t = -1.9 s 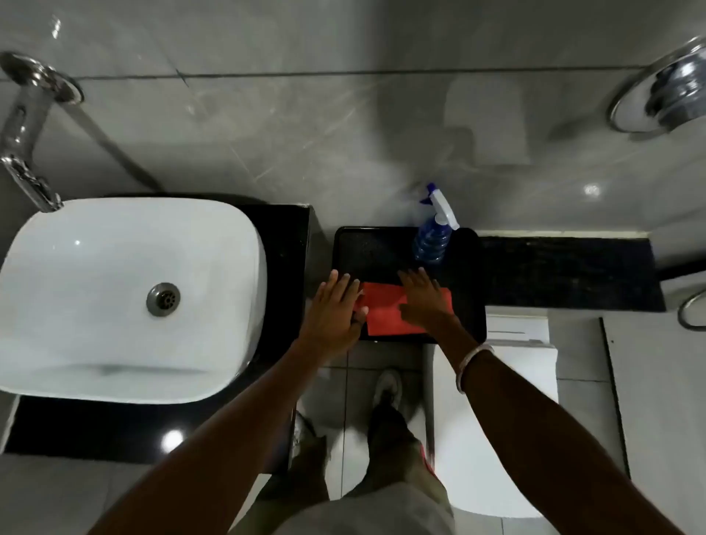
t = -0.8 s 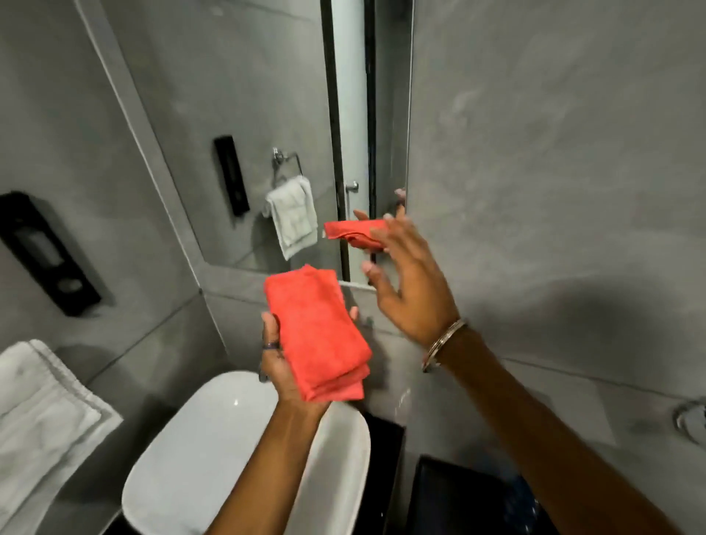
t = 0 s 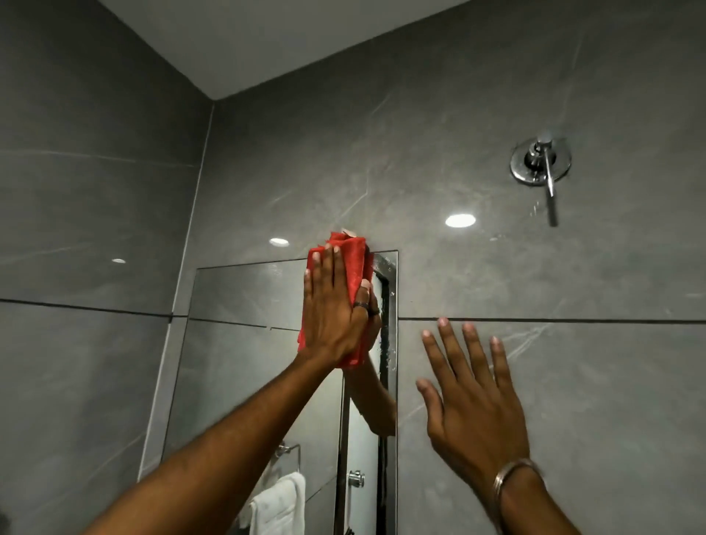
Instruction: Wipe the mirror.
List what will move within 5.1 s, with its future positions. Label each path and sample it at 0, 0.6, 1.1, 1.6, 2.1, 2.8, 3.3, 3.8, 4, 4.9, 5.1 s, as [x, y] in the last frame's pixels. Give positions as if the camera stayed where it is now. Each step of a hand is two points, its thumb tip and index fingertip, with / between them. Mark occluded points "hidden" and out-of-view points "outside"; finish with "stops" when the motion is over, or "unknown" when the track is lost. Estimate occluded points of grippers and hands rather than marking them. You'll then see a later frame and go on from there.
red cloth: [334, 300] [365, 299] [371, 315] [359, 374] [363, 292] [354, 495] outside outside [357, 450] [305, 298] [278, 299]
left hand: [362, 283]/[330, 249] [392, 282]/[370, 245] [398, 297]/[374, 259] [389, 358]/[361, 320] [391, 274]/[363, 241] [388, 485]/[357, 439] outside outside/[366, 486] [392, 434]/[369, 389] [333, 282]/[314, 247] [300, 281]/[282, 249]
right hand: [426, 382]/[435, 331] [432, 330]/[443, 283] [436, 355]/[445, 306] [431, 378]/[445, 328] [429, 388]/[442, 338] [413, 458]/[427, 408] [415, 477]/[429, 428] [417, 485]/[425, 431] [423, 428]/[426, 375] [360, 291]/[353, 251] [354, 301]/[344, 262]

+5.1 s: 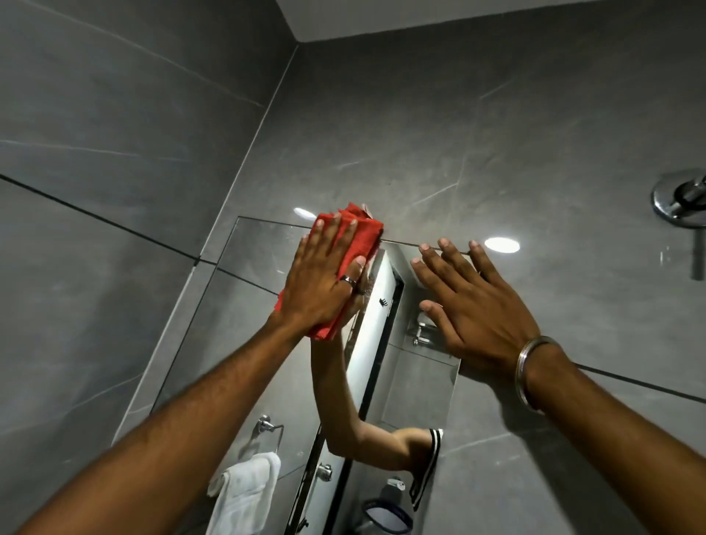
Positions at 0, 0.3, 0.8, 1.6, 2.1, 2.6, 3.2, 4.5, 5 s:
red cloth: [329, 274] [296, 269] [293, 271] [239, 252] [241, 276] [267, 275] [380, 295] [231, 272] [183, 372]
left hand: [357, 260]/[346, 219] [317, 252]/[302, 219] [316, 267]/[317, 228] [252, 235]/[241, 207] [264, 275]/[260, 237] [286, 255]/[272, 227] [416, 290]/[406, 244] [246, 258]/[234, 227] [201, 362]/[193, 327]
right hand: [424, 300]/[419, 253] [389, 298]/[382, 253] [370, 289]/[375, 250] [285, 273]/[296, 238] [284, 266]/[300, 229] [369, 285]/[383, 239] [429, 293]/[447, 242] [287, 216]/[280, 194] [231, 334]/[235, 298]

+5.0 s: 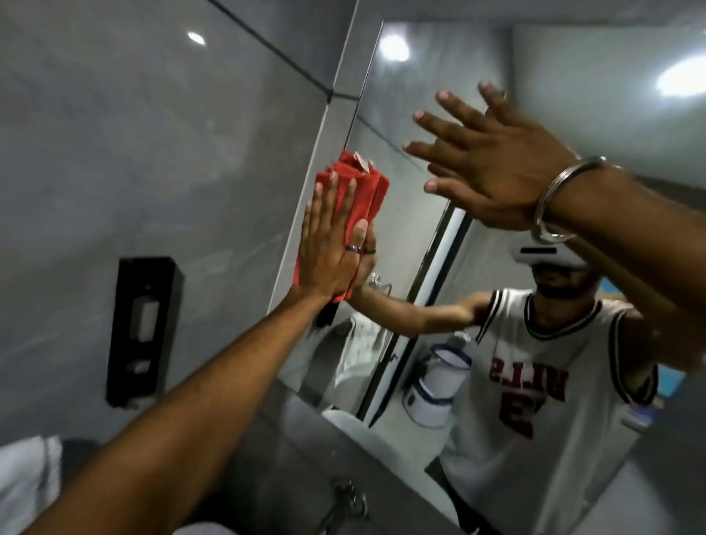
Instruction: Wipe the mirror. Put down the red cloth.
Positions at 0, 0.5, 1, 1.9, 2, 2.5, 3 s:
red cloth: [340, 229] [305, 338] [310, 383] outside outside outside outside
left hand: [359, 218]/[343, 179] [321, 341]/[304, 303] [323, 383]/[301, 352] outside/[558, 506] outside/[581, 524] outside outside
right hand: [427, 181]/[411, 136] [379, 331]/[370, 284] [425, 425]/[404, 377] [639, 512]/[632, 443] [657, 534]/[651, 464] outside outside

